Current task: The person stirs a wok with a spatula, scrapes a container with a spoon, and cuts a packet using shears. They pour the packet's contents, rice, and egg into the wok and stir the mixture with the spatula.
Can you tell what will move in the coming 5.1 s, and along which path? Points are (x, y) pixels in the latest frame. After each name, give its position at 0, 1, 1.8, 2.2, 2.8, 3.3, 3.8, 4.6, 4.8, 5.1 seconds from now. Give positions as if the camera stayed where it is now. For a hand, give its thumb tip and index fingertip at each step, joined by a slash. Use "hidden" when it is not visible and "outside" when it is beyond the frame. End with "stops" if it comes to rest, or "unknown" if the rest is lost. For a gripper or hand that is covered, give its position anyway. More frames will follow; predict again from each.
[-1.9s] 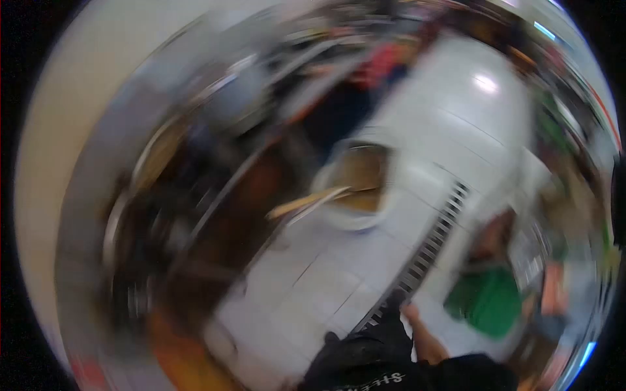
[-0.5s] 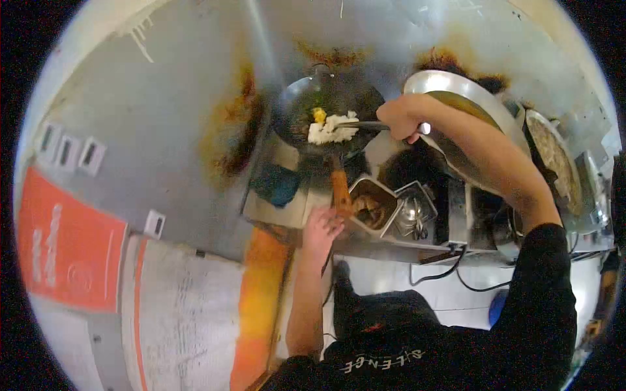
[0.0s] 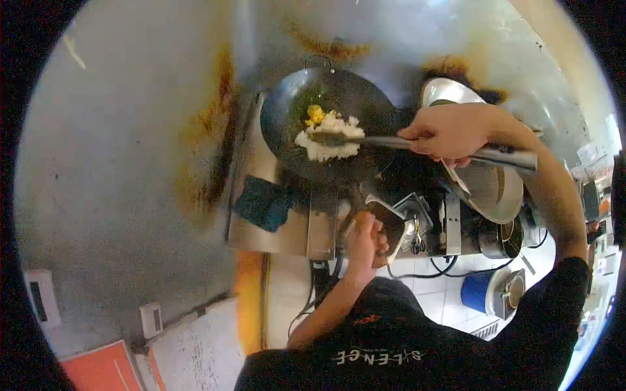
black wok with wooden handle: (329, 125) (323, 131) (321, 134) (325, 135) (325, 134) (321, 144) (325, 136) (319, 136) (322, 138) (335, 130)
long metal spatula: (411, 145) (386, 165) (382, 167) (380, 159) (396, 150) (379, 160) (393, 144) (367, 121) (372, 156) (436, 138)
left hand: (373, 215)/(378, 223) (361, 220)/(367, 228) (360, 217)/(366, 225) (362, 217)/(368, 226) (358, 212)/(362, 226) (360, 217)/(364, 229) (369, 215)/(373, 225) (381, 214)/(381, 221) (371, 211)/(376, 221) (344, 217)/(346, 227)
right hand: (416, 154)/(415, 157) (398, 180)/(395, 173) (402, 175)/(394, 167) (388, 168)/(380, 159) (402, 164)/(391, 162) (391, 164)/(385, 159) (397, 155)/(388, 155) (371, 141)/(364, 132) (374, 177)/(367, 158) (436, 142)/(431, 145)

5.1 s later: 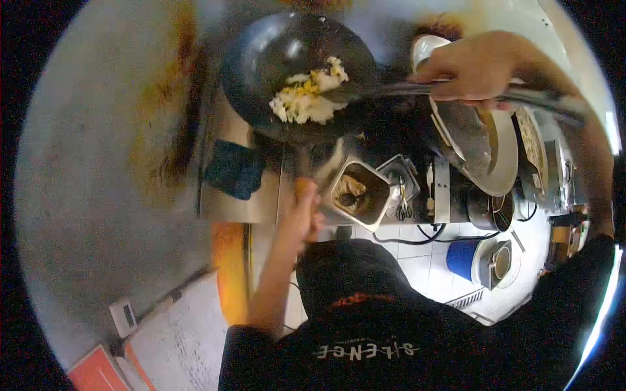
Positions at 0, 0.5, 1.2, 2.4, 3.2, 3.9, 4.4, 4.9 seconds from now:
long metal spatula: (430, 89) (364, 105) (405, 112) (351, 133) (366, 105) (418, 84) (355, 121) (386, 89)
left hand: (318, 182)/(322, 193) (355, 186)/(355, 196) (330, 178)/(335, 193) (354, 182)/(353, 190) (348, 182)/(349, 195) (335, 187)/(337, 195) (341, 186)/(345, 199) (343, 180)/(349, 198)
right hand: (431, 93)/(424, 98) (359, 113)/(366, 115) (388, 118)/(392, 120) (354, 143)/(353, 134) (380, 112)/(394, 112) (413, 101)/(420, 93) (341, 132)/(344, 123) (382, 111)/(389, 107)

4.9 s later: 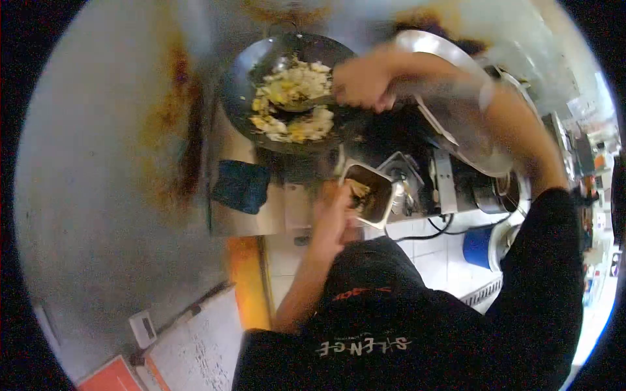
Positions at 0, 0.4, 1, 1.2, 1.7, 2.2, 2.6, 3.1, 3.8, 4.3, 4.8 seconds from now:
black wok with wooden handle: (295, 93) (290, 96) (288, 99) (287, 100) (290, 100) (290, 98) (289, 100) (290, 97) (284, 98) (290, 97) (284, 96)
long metal spatula: (367, 96) (387, 89) (381, 111) (363, 80) (359, 116) (375, 108) (361, 122) (371, 97) (352, 135) (353, 107) (373, 83)
left hand: (341, 186)/(350, 203) (360, 182)/(365, 193) (346, 190)/(351, 201) (353, 182)/(358, 194) (352, 184)/(357, 198) (351, 190)/(351, 198) (343, 191)/(345, 199) (343, 189)/(345, 200) (316, 196)/(337, 196) (326, 193)/(342, 199) (340, 186)/(346, 198)
right hand: (366, 117)/(373, 112) (382, 105)/(387, 100) (405, 124)/(405, 118) (366, 91)/(364, 94) (351, 148)/(349, 139) (360, 127)/(368, 124) (367, 132)/(362, 129) (364, 113)/(373, 109) (345, 152)/(338, 131) (354, 115)/(361, 112) (335, 98)/(356, 97)

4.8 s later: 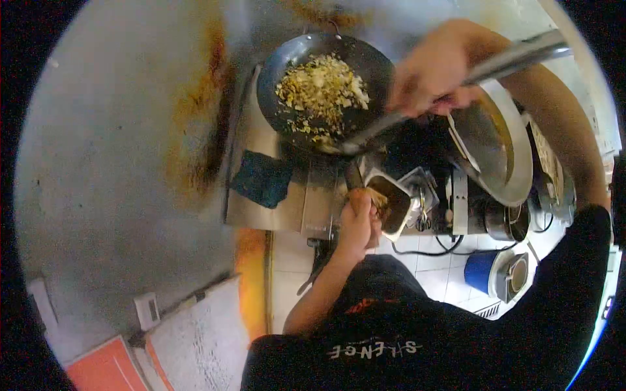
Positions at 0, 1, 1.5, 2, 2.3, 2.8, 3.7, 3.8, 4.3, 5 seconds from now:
long metal spatula: (425, 102) (392, 82) (378, 150) (395, 113) (389, 106) (387, 132) (387, 151) (406, 125) (399, 107) (405, 108)
left hand: (370, 191)/(373, 203) (386, 192)/(390, 205) (358, 195)/(361, 209) (349, 197)/(351, 210) (369, 197)/(370, 212) (368, 204)/(370, 211) (367, 198)/(368, 208) (362, 196)/(364, 206) (369, 197)/(369, 210) (374, 198)/(376, 204)
right hand: (389, 109)/(408, 111) (373, 87)/(386, 89) (364, 153)/(359, 144) (392, 137)/(403, 139) (388, 124)/(404, 126) (384, 134)/(390, 138) (391, 161)/(396, 156) (398, 150)/(402, 145) (385, 124)/(396, 125) (385, 119)/(402, 120)

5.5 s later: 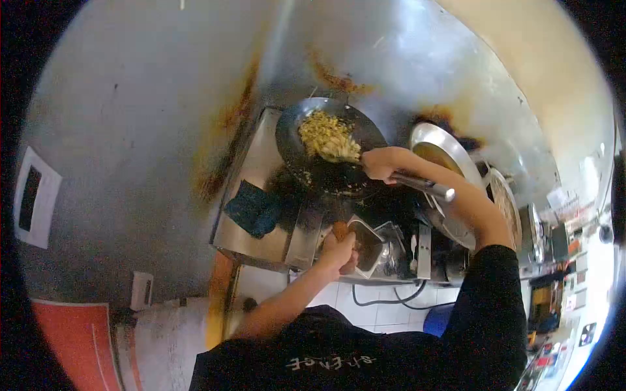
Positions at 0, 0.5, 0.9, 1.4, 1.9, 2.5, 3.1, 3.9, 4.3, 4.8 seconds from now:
long metal spatula: (381, 171) (397, 152) (366, 197) (389, 200) (373, 184) (379, 189) (375, 224) (403, 237) (386, 207) (384, 162)
left hand: (353, 235)/(350, 246) (351, 235)/(349, 244) (352, 231)/(352, 238) (355, 234)/(354, 240) (364, 231)/(365, 238) (284, 266)/(280, 265) (283, 269)/(290, 270) (313, 271)/(304, 265) (363, 225)/(369, 234) (335, 222)/(329, 231)
right hand: (393, 185)/(403, 179) (376, 162)/(375, 162) (344, 205)/(343, 198) (364, 196)/(368, 193) (363, 193)/(367, 189) (379, 197)/(373, 189) (390, 235)/(373, 219) (393, 281)/(391, 251) (384, 216)/(378, 209) (367, 162)/(379, 169)

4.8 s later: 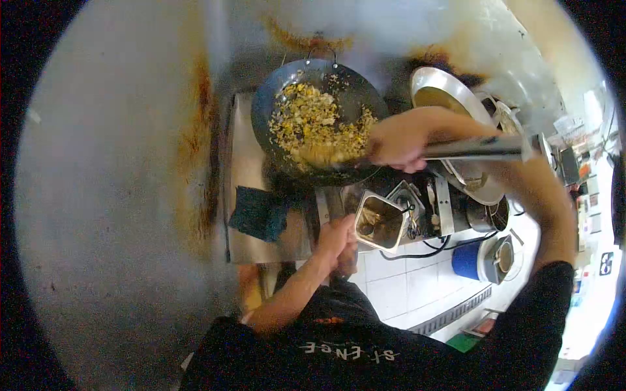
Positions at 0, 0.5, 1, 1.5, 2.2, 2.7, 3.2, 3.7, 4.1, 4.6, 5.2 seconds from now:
long metal spatula: (403, 152) (412, 139) (396, 141) (396, 136) (397, 186) (398, 128) (393, 155) (389, 168) (359, 153) (394, 164) (376, 190)
left hand: (355, 216)/(351, 227) (376, 214)/(378, 223) (371, 213)/(370, 225) (363, 217)/(362, 228) (361, 227)/(365, 236) (367, 216)/(366, 222) (344, 233)/(360, 237) (337, 232)/(352, 235) (363, 229)/(370, 237) (353, 222)/(364, 232) (350, 211)/(360, 224)
right hand: (383, 157)/(398, 161) (390, 151)/(404, 150) (414, 154)/(418, 147) (373, 148)/(373, 147) (373, 193)/(367, 181) (385, 145)/(400, 149) (373, 160)/(384, 158) (364, 176)/(354, 157) (358, 159)/(352, 150) (378, 163)/(374, 158) (373, 191)/(373, 182)

